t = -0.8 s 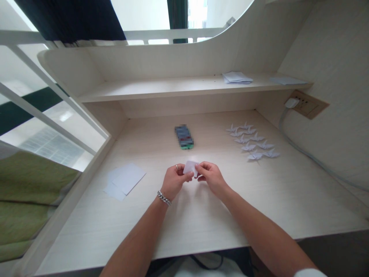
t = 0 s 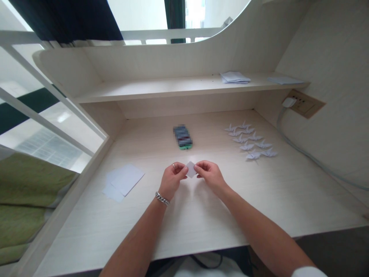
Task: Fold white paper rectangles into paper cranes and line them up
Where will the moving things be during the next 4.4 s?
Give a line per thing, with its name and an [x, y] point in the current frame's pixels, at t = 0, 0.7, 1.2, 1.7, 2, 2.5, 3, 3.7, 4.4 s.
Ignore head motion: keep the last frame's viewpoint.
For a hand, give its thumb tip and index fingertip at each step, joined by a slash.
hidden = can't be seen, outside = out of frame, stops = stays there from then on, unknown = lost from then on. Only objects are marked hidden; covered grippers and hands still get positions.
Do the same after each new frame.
partly folded white paper: [191, 169] [193, 177] [195, 176] [184, 167] [189, 171] [186, 172] [192, 175] [199, 166] [194, 173]
left hand: [191, 168]/[187, 169] [192, 169]/[189, 172] [194, 171]/[192, 172] [183, 161]/[181, 163] [190, 165]/[187, 166] [186, 163]/[183, 165] [193, 168]/[190, 170] [199, 172]/[195, 171] [192, 172]/[189, 170]
right hand: [193, 168]/[194, 169] [195, 169]/[196, 171] [195, 169]/[195, 170] [194, 171]/[194, 174] [194, 169]/[194, 170] [195, 171]/[195, 174] [193, 168]/[195, 172] [204, 157]/[203, 160] [193, 171]/[193, 171]

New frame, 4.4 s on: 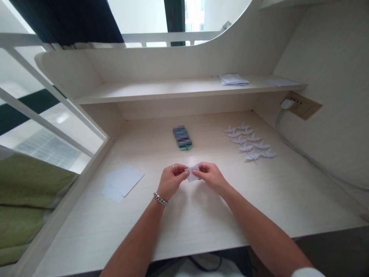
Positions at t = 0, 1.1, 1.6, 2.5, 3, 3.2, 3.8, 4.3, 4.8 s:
partly folded white paper: [193, 173] [191, 180] [191, 180] [193, 182] [194, 182] [193, 178] stops

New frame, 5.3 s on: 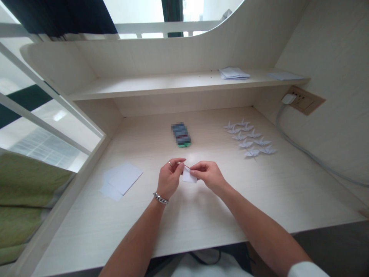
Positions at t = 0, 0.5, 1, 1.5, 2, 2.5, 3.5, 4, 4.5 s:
partly folded white paper: [188, 175] [188, 177] [186, 177] [187, 176] [187, 178] [187, 178] [186, 176] [186, 170] [198, 176]
left hand: [186, 164]/[186, 161] [190, 169]/[185, 165] [187, 167]/[185, 162] [189, 169]/[183, 165] [190, 169]/[185, 164] [189, 167]/[181, 162] [187, 165]/[178, 161] [183, 162]/[177, 159] [191, 175]/[191, 178]
right hand: [190, 172]/[190, 171] [189, 173]/[190, 172] [187, 174]/[190, 170] [186, 172]/[189, 171] [188, 172]/[189, 176] [188, 173]/[189, 176] [192, 175]/[192, 178] [191, 167]/[192, 170] [197, 168]/[198, 170]

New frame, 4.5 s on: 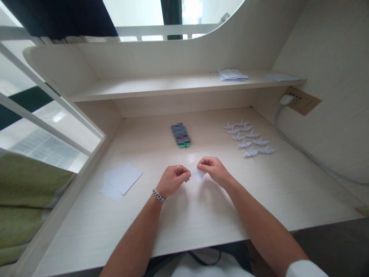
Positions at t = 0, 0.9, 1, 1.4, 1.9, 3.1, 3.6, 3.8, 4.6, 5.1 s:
partly folded white paper: [198, 175] [194, 167] [193, 168] [185, 166] [190, 169] [190, 174] [190, 174] [191, 173] [191, 175] [192, 177]
left hand: [191, 174]/[191, 177] [187, 167]/[187, 168] [190, 167]/[189, 167] [190, 166]/[187, 166] [193, 172]/[190, 168] [194, 172]/[191, 171] [191, 171]/[191, 171] [191, 171]/[192, 171] [191, 172]/[193, 172] [194, 174]/[196, 174]
right hand: [197, 167]/[198, 170] [198, 160]/[199, 164] [196, 162]/[197, 165] [189, 171]/[192, 175] [193, 167]/[195, 168] [193, 171]/[192, 170] [195, 169]/[193, 167] [195, 169]/[193, 166] [197, 170]/[193, 168] [193, 170]/[192, 172]

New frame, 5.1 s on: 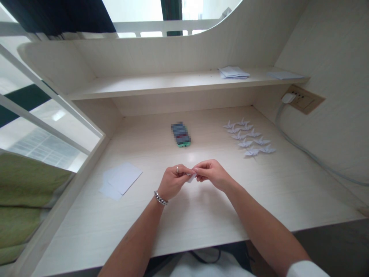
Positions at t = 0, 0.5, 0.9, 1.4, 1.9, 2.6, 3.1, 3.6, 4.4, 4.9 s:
partly folded white paper: [191, 177] [190, 173] [190, 174] [189, 171] [189, 170] [188, 170] [186, 169] [186, 169] [184, 170] [186, 172]
left hand: [194, 174]/[195, 174] [188, 171]/[190, 164] [191, 170]/[188, 166] [194, 175]/[190, 165] [191, 170]/[188, 163] [191, 168]/[190, 169] [190, 168]/[189, 168] [190, 168]/[188, 169] [189, 168]/[188, 171] [190, 169]/[189, 172]

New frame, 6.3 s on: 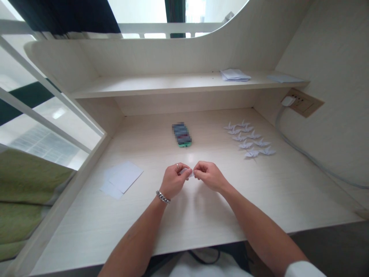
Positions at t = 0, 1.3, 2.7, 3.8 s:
partly folded white paper: [188, 172] [204, 165] [190, 170] [193, 164]
right hand: [195, 172]/[195, 176] [205, 159]/[206, 162] [203, 164]/[203, 166] [195, 164]/[194, 159]

